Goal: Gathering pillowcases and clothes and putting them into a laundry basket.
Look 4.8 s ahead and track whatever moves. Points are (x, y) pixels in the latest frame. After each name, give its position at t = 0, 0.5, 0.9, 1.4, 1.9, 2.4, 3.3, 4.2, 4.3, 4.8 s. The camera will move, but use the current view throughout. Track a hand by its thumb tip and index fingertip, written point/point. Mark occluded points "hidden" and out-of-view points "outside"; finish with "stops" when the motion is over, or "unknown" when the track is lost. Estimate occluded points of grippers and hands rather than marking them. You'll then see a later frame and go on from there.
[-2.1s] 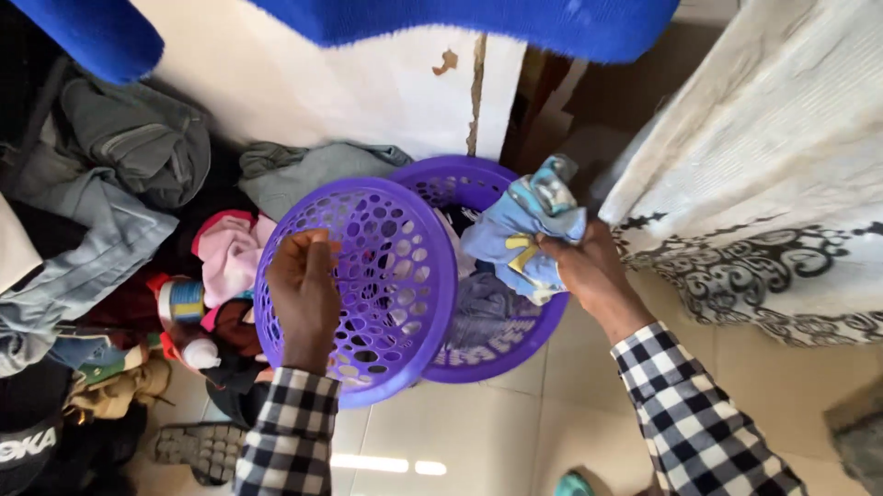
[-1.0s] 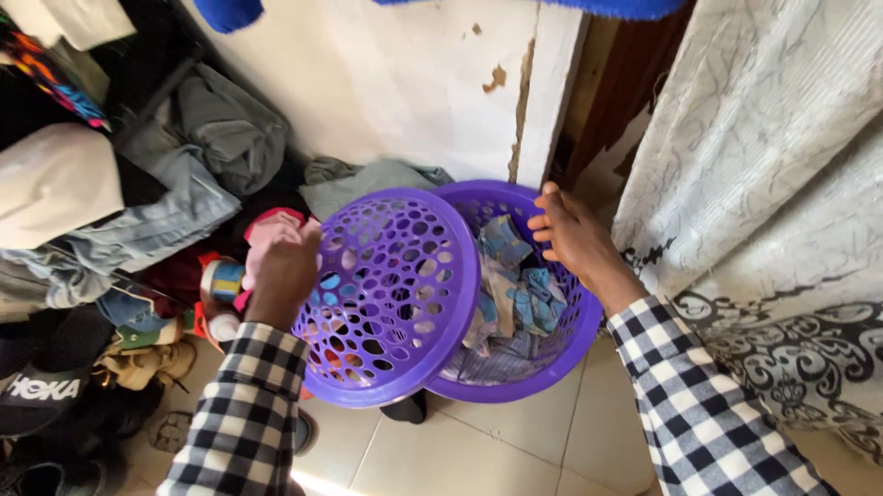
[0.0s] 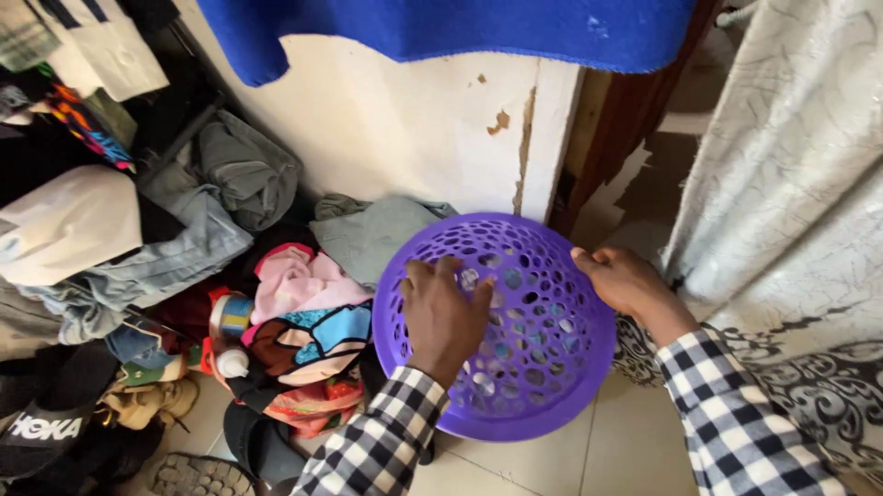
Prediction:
purple perforated basket lid: (494, 324) (484, 333) (475, 328) (465, 312) (536, 272) stops
left hand: (488, 287)/(458, 264) (462, 262)/(398, 223) (459, 274)/(427, 244) (429, 263)/(410, 237) (63, 217)/(255, 173) unknown
right hand: (575, 253)/(589, 276) (515, 255)/(538, 218) (479, 276)/(497, 234) (487, 245)/(501, 225) outside/(560, 107) unknown

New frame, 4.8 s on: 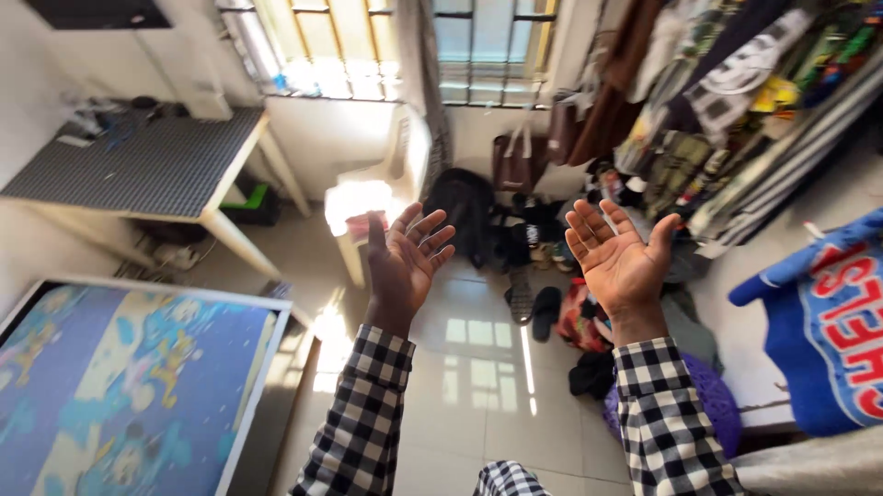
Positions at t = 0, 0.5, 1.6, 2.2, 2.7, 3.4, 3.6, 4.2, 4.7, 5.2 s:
left hand: (368, 214)/(420, 205) (127, 329)/(215, 294) outside outside unknown
right hand: (679, 216)/(603, 203) (471, 259)/(415, 257) (397, 327)/(346, 363) outside outside outside outside outside outside outside

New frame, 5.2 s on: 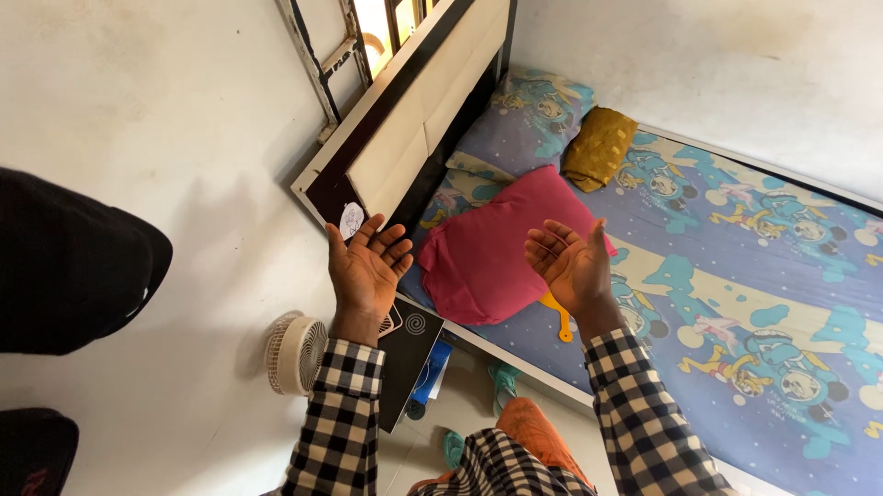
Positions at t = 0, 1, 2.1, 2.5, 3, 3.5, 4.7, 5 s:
blue cartoon-print pillowcase: (526, 124) (526, 124) (530, 132) (522, 138) (522, 140) (534, 127) (543, 207) (555, 239)
left hand: (326, 228)/(383, 218) (436, 124)/(467, 129) (492, 106)/(485, 118) (487, 137)/(462, 124) (481, 125)/(474, 120) (494, 69)/(491, 76) (506, 124)/(506, 133) (537, 177)/(535, 185)
right hand: (607, 221)/(548, 224) (593, 144)/(557, 154) (554, 131)/(556, 144) (522, 138)/(557, 136) (549, 136)/(550, 143) (579, 88)/(576, 97) (629, 185)/(622, 196) (642, 214)/(630, 225)

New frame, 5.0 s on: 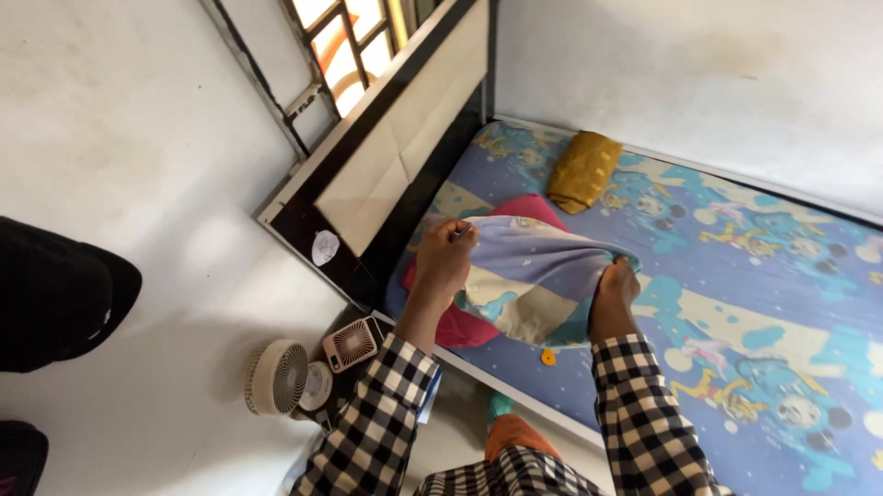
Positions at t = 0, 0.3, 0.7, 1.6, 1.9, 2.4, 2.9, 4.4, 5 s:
blue cartoon-print pillowcase: (535, 278) (560, 294) (650, 306) (673, 324) (658, 298) (643, 273) (657, 287) (573, 236) (498, 209)
cream pillow: hidden hidden hidden hidden hidden hidden hidden (564, 373) (544, 333)
left hand: (477, 229)/(477, 238) (499, 244)/(502, 248) (584, 288)/(535, 293) (648, 284)/(646, 283) (667, 268)/(663, 266) (707, 300)/(703, 303) (700, 254)/(703, 254) (552, 172)/(562, 166) (464, 177)/(464, 164)
right hand: (620, 255)/(611, 266) (657, 275)/(636, 278) (696, 286)/(672, 281) (719, 320)/(701, 333) (721, 319)/(694, 331) (626, 313)/(619, 308) (643, 290)/(679, 282) (598, 223)/(595, 221) (535, 179)/(538, 161)

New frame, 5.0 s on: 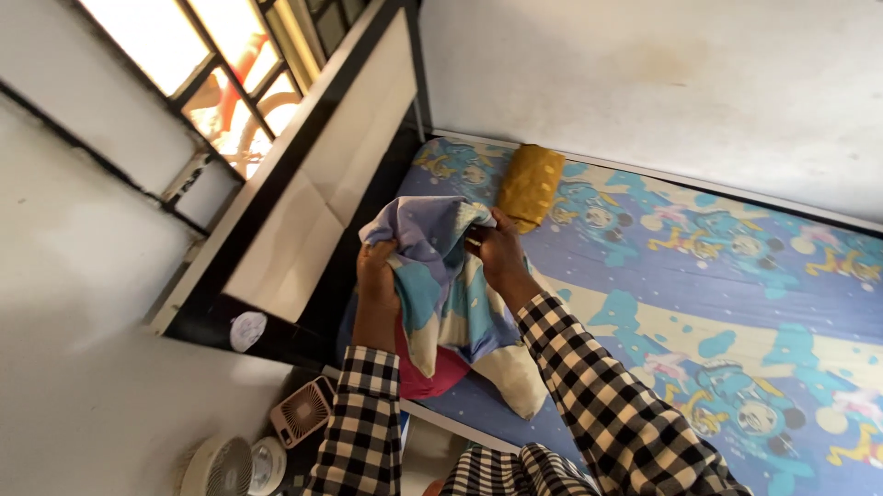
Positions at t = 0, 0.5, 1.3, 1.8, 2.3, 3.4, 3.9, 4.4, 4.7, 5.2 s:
blue cartoon-print pillowcase: (441, 269) (457, 237) (519, 233) (546, 260) (638, 310) outside outside outside outside outside
cream pillow: (510, 375) (490, 355) (468, 327) (468, 327) (468, 327) (468, 327) (468, 327) (468, 327) hidden hidden
left hand: (399, 239)/(397, 223) (456, 247)/(454, 243) (500, 199)/(509, 190) (527, 234)/(539, 227) (634, 290)/(643, 289) outside outside outside outside outside
right hand: (478, 225)/(478, 205) (480, 194)/(476, 183) (567, 251)/(548, 236) (639, 252)/(586, 231) (679, 322)/(657, 305) outside outside outside outside outside

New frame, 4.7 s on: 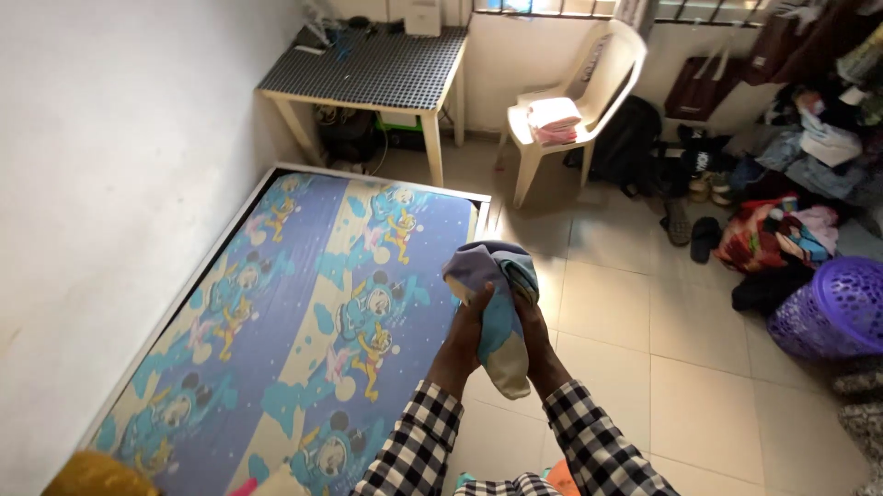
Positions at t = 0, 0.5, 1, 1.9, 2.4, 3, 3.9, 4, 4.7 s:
blue cartoon-print pillowcase: (497, 303) (524, 251) (620, 210) (751, 177) (800, 117) (878, 125) outside outside outside
left hand: (486, 287)/(491, 279) (517, 239)/(526, 232) (621, 191)/(621, 189) (759, 161)/(748, 167) (811, 100)/(804, 105) outside/(878, 117) outside outside outside
right hand: (517, 290)/(498, 283) (623, 244)/(583, 239) (795, 233)/(729, 219) outside/(845, 223) outside outside outside outside outside

